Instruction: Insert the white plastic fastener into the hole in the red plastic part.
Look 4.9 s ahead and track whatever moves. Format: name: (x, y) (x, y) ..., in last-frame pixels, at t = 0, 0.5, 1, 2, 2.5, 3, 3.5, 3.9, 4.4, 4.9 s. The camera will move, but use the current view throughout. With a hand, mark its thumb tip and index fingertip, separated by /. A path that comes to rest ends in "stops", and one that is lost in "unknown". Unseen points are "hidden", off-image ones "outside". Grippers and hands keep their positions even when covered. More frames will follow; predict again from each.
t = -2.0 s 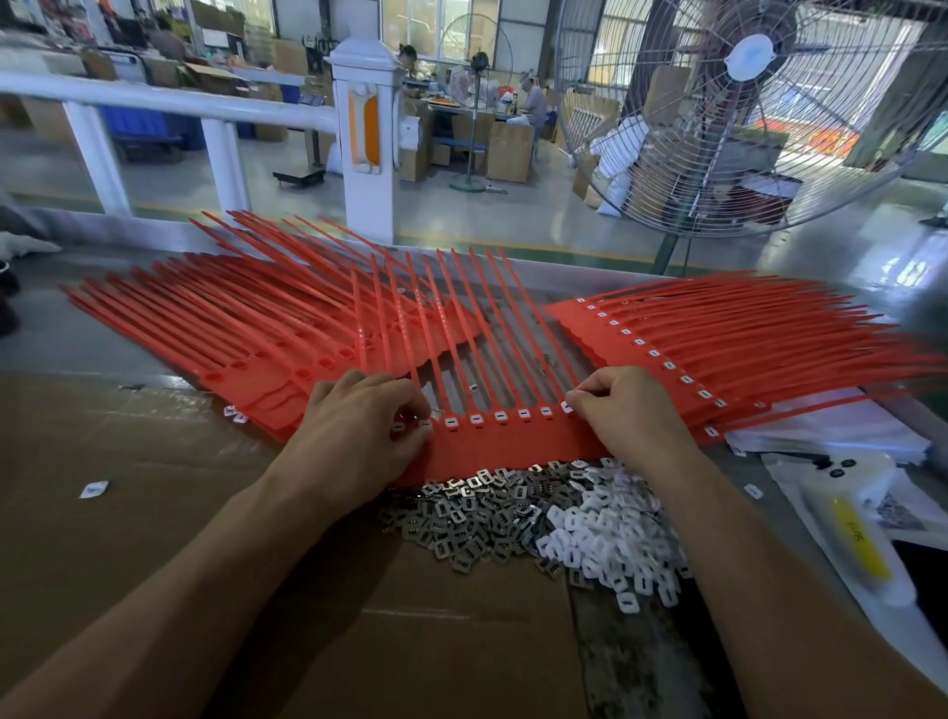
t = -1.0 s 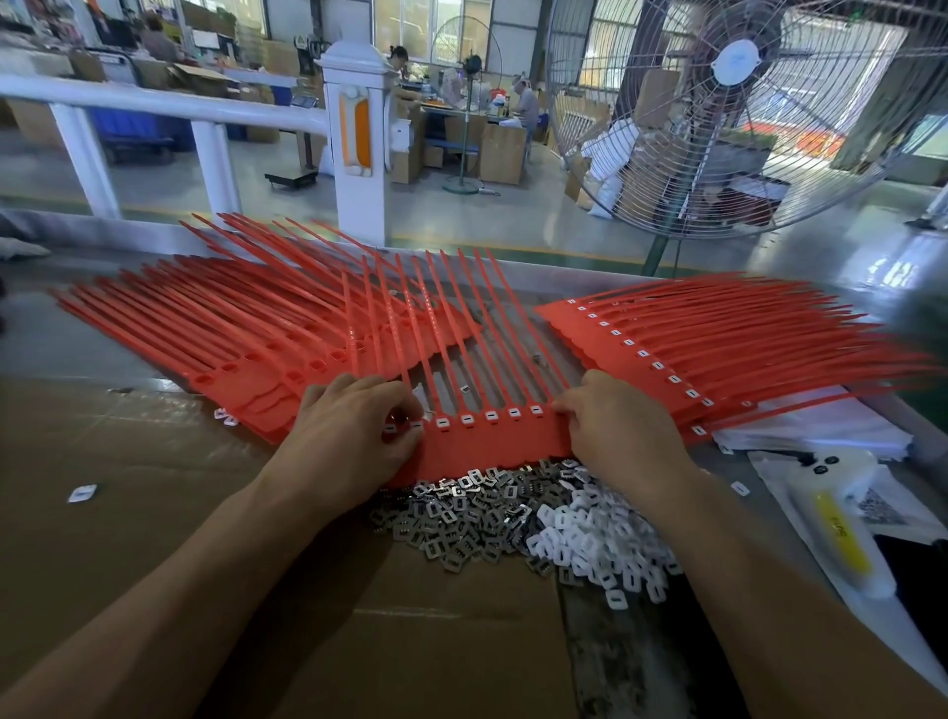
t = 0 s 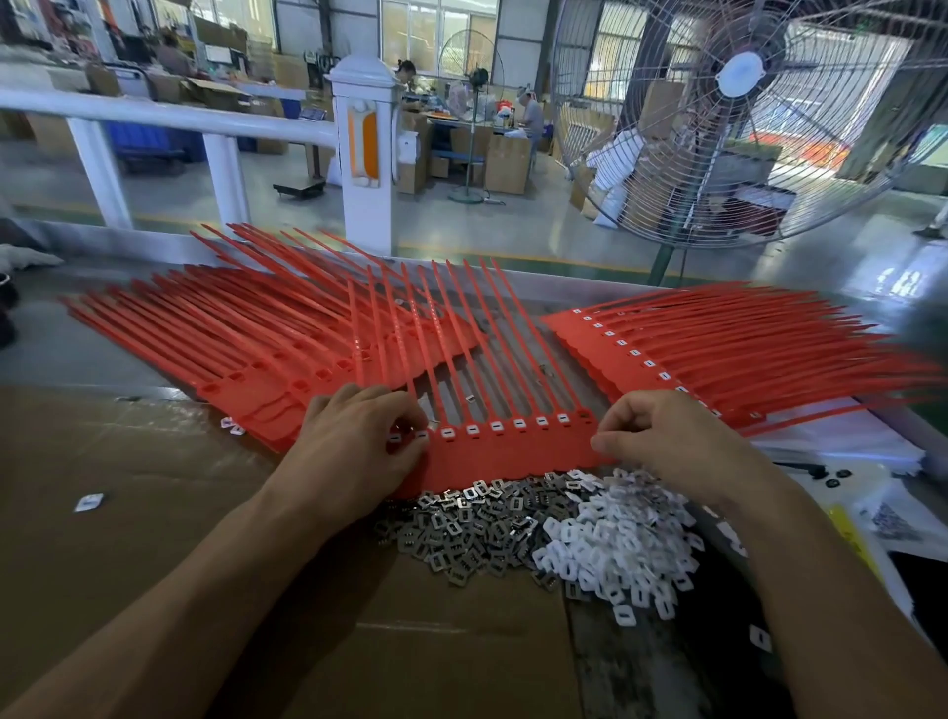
red plastic seal strip: (492, 445) (492, 443) (492, 445) (483, 443) (494, 436) (500, 423) (516, 399) (515, 385) (622, 352) (631, 357)
white plastic fastener: (563, 418) (563, 418) (563, 418) (569, 400) (583, 383) (594, 378) (612, 363) (606, 361) hidden hidden
white plastic fastener: hidden (585, 406) (585, 414) (588, 386) (606, 371) (621, 369) (638, 359) (633, 360) hidden hidden
left hand: (432, 431)/(430, 417) (434, 430)/(430, 415) (435, 429)/(431, 417) (452, 447)/(440, 402) (473, 485)/(449, 386) (470, 480)/(465, 377) (466, 456)/(469, 372) (448, 430)/(458, 358) (428, 412)/(419, 356) (398, 390)/(364, 361)
right hand: (589, 444)/(600, 443) (589, 398)/(581, 398) (585, 403)/(580, 401) (590, 381)/(591, 383) (587, 384)/(579, 394) (599, 376)/(589, 390) (617, 369)/(600, 375) (614, 370)/(596, 375) (657, 377)/(657, 370) (653, 355)/(610, 390)

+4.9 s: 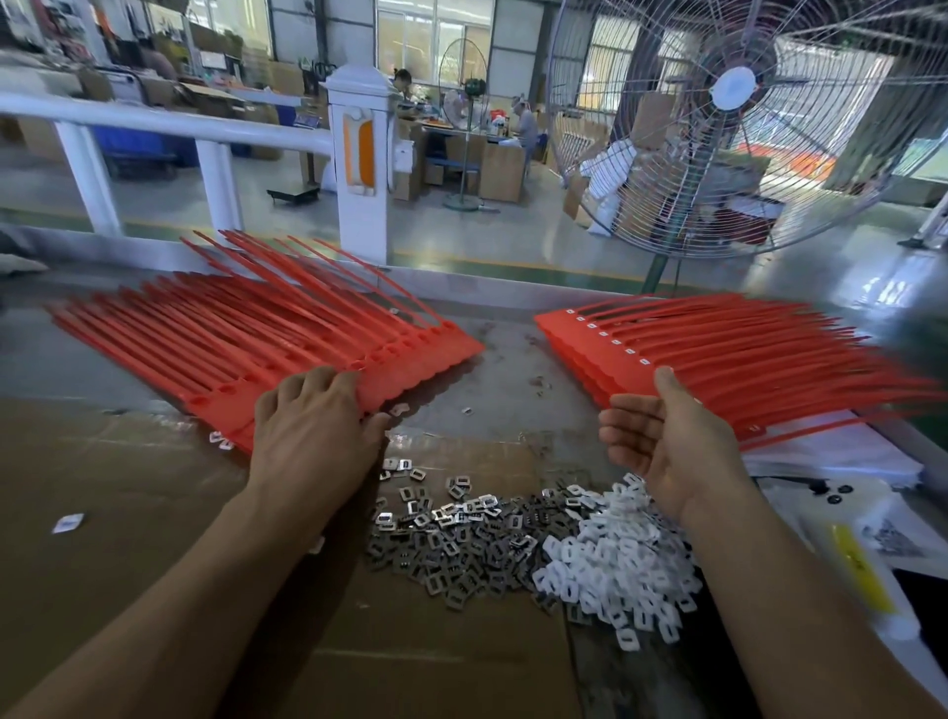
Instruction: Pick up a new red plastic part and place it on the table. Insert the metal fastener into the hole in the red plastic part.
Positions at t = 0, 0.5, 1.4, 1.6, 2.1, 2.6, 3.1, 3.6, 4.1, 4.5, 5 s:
red plastic seal strip: (382, 371) (373, 361) (442, 374) (443, 374) (489, 387) (521, 363) (502, 425) (490, 440) (481, 445) (481, 442) (474, 437)
left hand: (393, 405)/(357, 374) (390, 364)/(355, 349) (463, 383)/(441, 340) (458, 382)/(435, 338) (455, 406)/(442, 354) (470, 416)/(455, 346) (440, 452)/(440, 388) (402, 429)/(405, 387) (401, 434)/(406, 398) stops
right hand: (652, 369)/(608, 405) (584, 388)/(566, 408) (565, 388)/(556, 423) (559, 393)/(558, 406) (600, 391)/(603, 369) (644, 374)/(656, 313) (599, 421)/(610, 390) (599, 432)/(610, 432) (514, 467)/(518, 471) (472, 493)/(473, 482) (455, 479)/(452, 481)

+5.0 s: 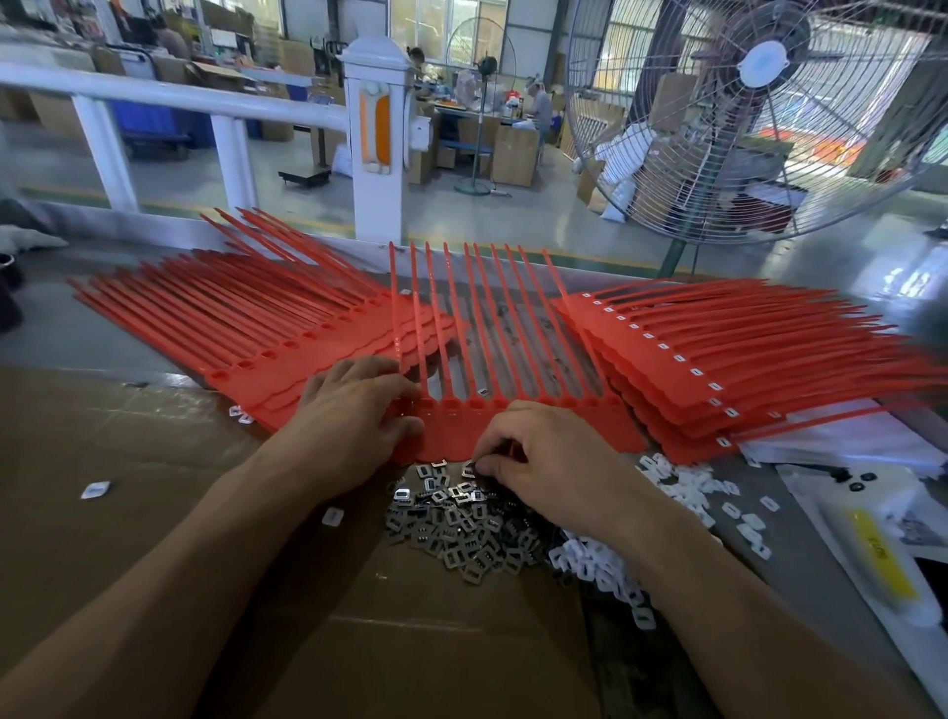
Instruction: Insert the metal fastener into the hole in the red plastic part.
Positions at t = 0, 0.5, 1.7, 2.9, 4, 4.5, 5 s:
red plastic seal strip: (501, 411) (489, 423) (483, 428) (499, 404) (493, 401) (481, 429) (481, 429)
metal fastener: (471, 470) (476, 398) (483, 400) hidden hidden hidden hidden
metal fastener: hidden hidden hidden hidden (467, 431) (472, 406) (474, 398)
left hand: (424, 414)/(428, 377) (435, 402)/(439, 374) (412, 392)/(407, 389) (410, 391)/(404, 394) (413, 388)/(410, 390) (475, 416)/(476, 401) (473, 409)/(468, 398)
right hand: (473, 457)/(471, 459) (484, 390)/(473, 399) (485, 398)/(480, 404) (458, 462)/(470, 462) (472, 436)/(468, 437) (467, 411)/(468, 396) (479, 385)/(468, 409)

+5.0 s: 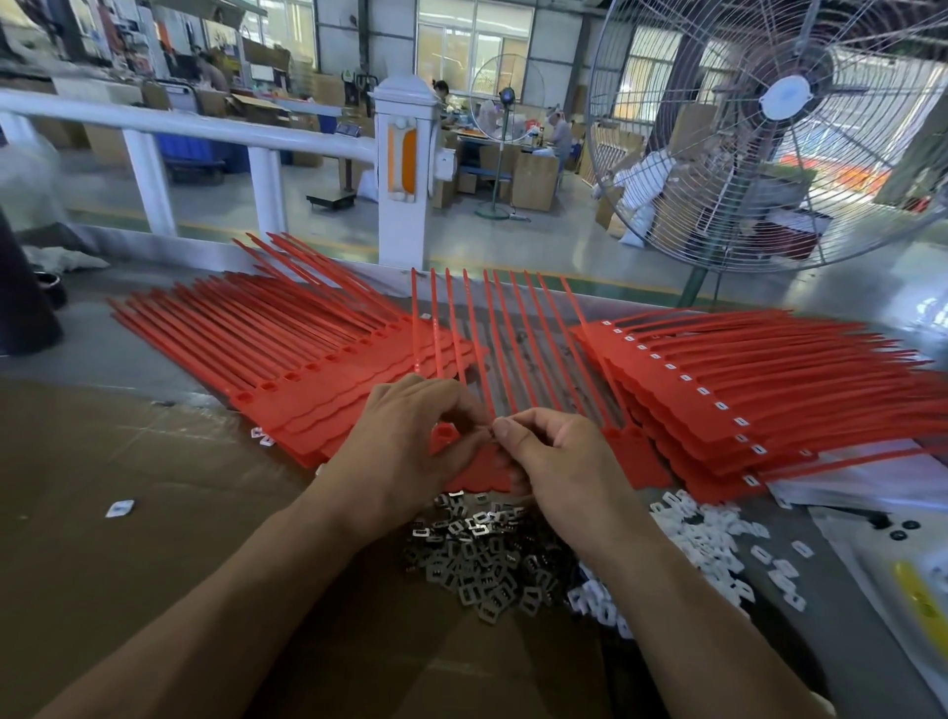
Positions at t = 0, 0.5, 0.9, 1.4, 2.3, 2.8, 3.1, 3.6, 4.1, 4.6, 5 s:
red plastic seal strip: (493, 461) (498, 454) (494, 456) (492, 454) (512, 445) (510, 446) (512, 445) (514, 444) (492, 480) stops
metal fastener: hidden hidden hidden hidden hidden hidden hidden (451, 516) (489, 442) (485, 450) (481, 448)
left hand: (489, 440)/(484, 429) (444, 412)/(434, 408) (447, 421)/(441, 420) (428, 424)/(443, 418) (403, 426)/(449, 432) (401, 421)/(442, 431) (410, 421)/(447, 429) (418, 425)/(456, 435) (470, 445)/(481, 429) (481, 454)/(497, 438) (471, 449)/(486, 439)
right hand: (495, 416)/(484, 440) (510, 430)/(496, 433) (507, 439)/(493, 447) (504, 439)/(491, 447) (449, 523)/(461, 516) (454, 509)/(456, 513) (446, 519)/(449, 510) (447, 519)/(461, 511) (495, 441)/(483, 431) (489, 445)/(485, 415) (484, 453)/(481, 416)

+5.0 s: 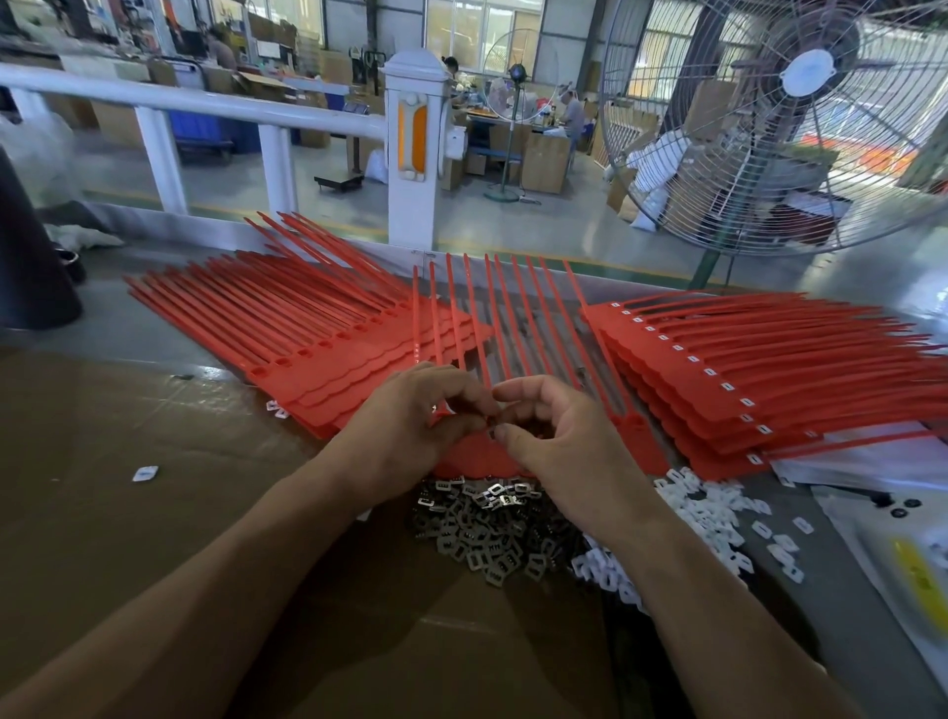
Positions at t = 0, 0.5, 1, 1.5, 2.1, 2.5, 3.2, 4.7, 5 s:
red plastic seal strip: (496, 455) (496, 455) (502, 446) (513, 445) (513, 445) (513, 445) (526, 441) (505, 440) (504, 425)
metal fastener: (490, 421) (508, 424) (506, 427) (507, 420) (504, 398) (511, 402) (533, 412) hidden hidden
left hand: (481, 422)/(496, 412) (457, 400)/(460, 393) (475, 407)/(480, 403) (480, 403)/(490, 396) (503, 401)/(500, 409) (510, 415)/(511, 397) (505, 411)/(497, 404) (467, 400)/(462, 394) (459, 401)/(449, 397)
right hand: (493, 427)/(491, 390) (505, 423)/(499, 407) (505, 428)/(497, 413) (508, 415)/(506, 399) (512, 394)/(503, 396) (515, 394)/(499, 412) (538, 400)/(533, 417) (523, 419)/(500, 404) (470, 504)/(475, 478)

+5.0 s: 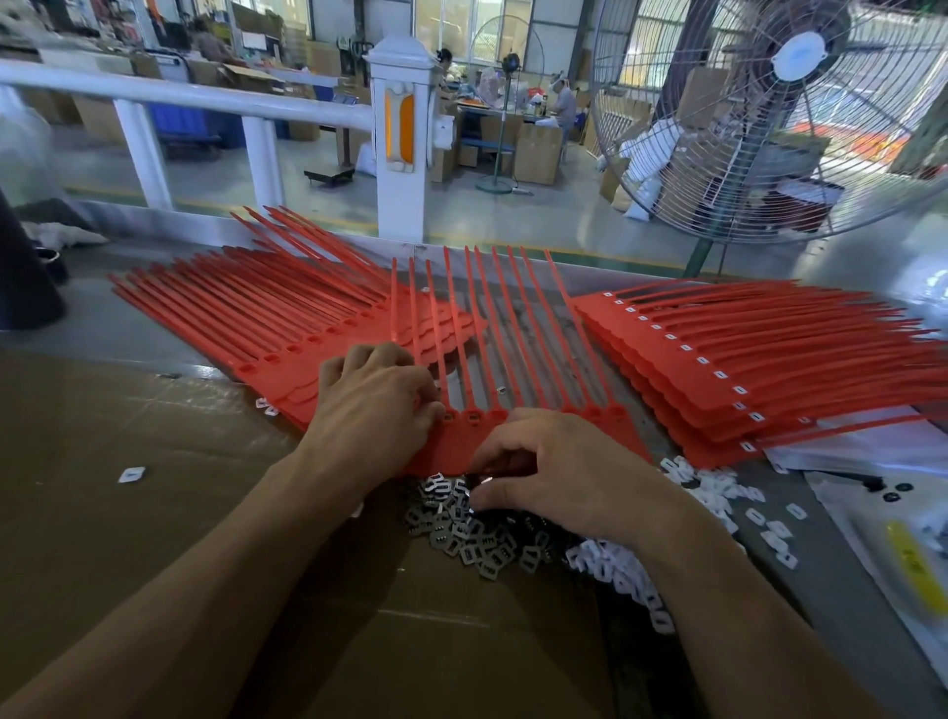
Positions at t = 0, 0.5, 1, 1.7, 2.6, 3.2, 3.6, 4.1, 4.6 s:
red plastic seal strip: (496, 418) (500, 417) (478, 431) (494, 446) (494, 446) (486, 436) (486, 439) (487, 440) (478, 441)
metal fastener: hidden (467, 477) (485, 441) (491, 415) (505, 390) (501, 408) hidden hidden hidden
left hand: (451, 395)/(441, 391) (443, 396)/(438, 396) (461, 401)/(471, 401) (489, 420)/(485, 424) (493, 394)/(497, 384) (453, 406)/(444, 402) stops
right hand: (463, 499)/(468, 472) (469, 472)/(469, 474) (485, 438)/(486, 443) (497, 406)/(486, 425) (505, 393)/(507, 406) (497, 392)/(500, 418) (494, 396)/(495, 412) (496, 398)/(502, 406) (488, 444)/(487, 446)

